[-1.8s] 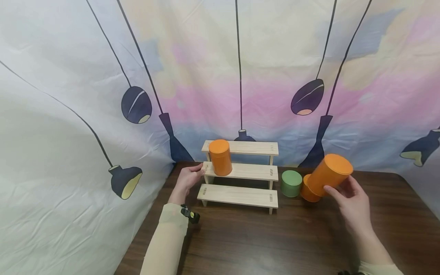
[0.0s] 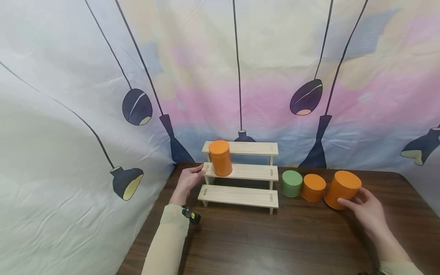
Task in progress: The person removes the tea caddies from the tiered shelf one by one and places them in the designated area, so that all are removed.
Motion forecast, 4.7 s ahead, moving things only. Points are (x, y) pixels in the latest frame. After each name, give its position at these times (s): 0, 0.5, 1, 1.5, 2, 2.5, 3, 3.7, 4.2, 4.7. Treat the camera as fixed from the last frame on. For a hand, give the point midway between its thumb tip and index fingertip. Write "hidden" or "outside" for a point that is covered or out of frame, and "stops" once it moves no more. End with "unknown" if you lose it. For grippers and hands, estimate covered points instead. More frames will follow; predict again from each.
right hand: (345, 191) (344, 189) (342, 189) (341, 190) (345, 191) (353, 190) (366, 186) (307, 180) (249, 178) (227, 165)

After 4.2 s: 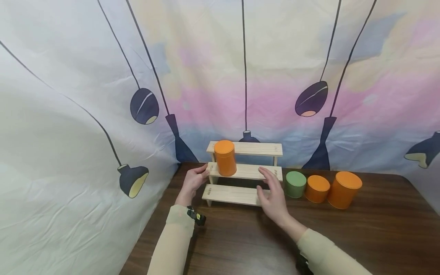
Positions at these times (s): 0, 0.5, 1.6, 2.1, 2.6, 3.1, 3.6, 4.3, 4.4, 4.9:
tall orange tea caddy: (225, 158) (225, 158) (225, 158) (225, 158) (227, 157) (227, 158) (227, 159) (239, 164) (243, 167) (287, 172)
right hand: (253, 177) (232, 165) (223, 161) (221, 160) (222, 160) (223, 161) (223, 160) (236, 165) (240, 168) (283, 177)

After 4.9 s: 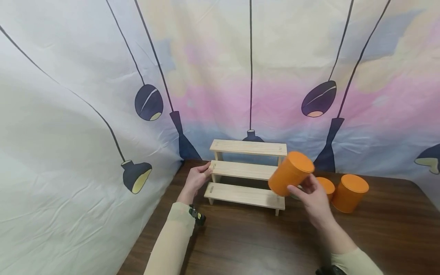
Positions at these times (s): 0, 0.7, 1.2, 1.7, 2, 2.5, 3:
tall orange tea caddy: (291, 173) (366, 189) (395, 196) (398, 199) (389, 200) (383, 201) (380, 201)
right hand: (286, 178) (360, 193) (388, 200) (394, 199) (393, 201) (385, 203) (383, 202)

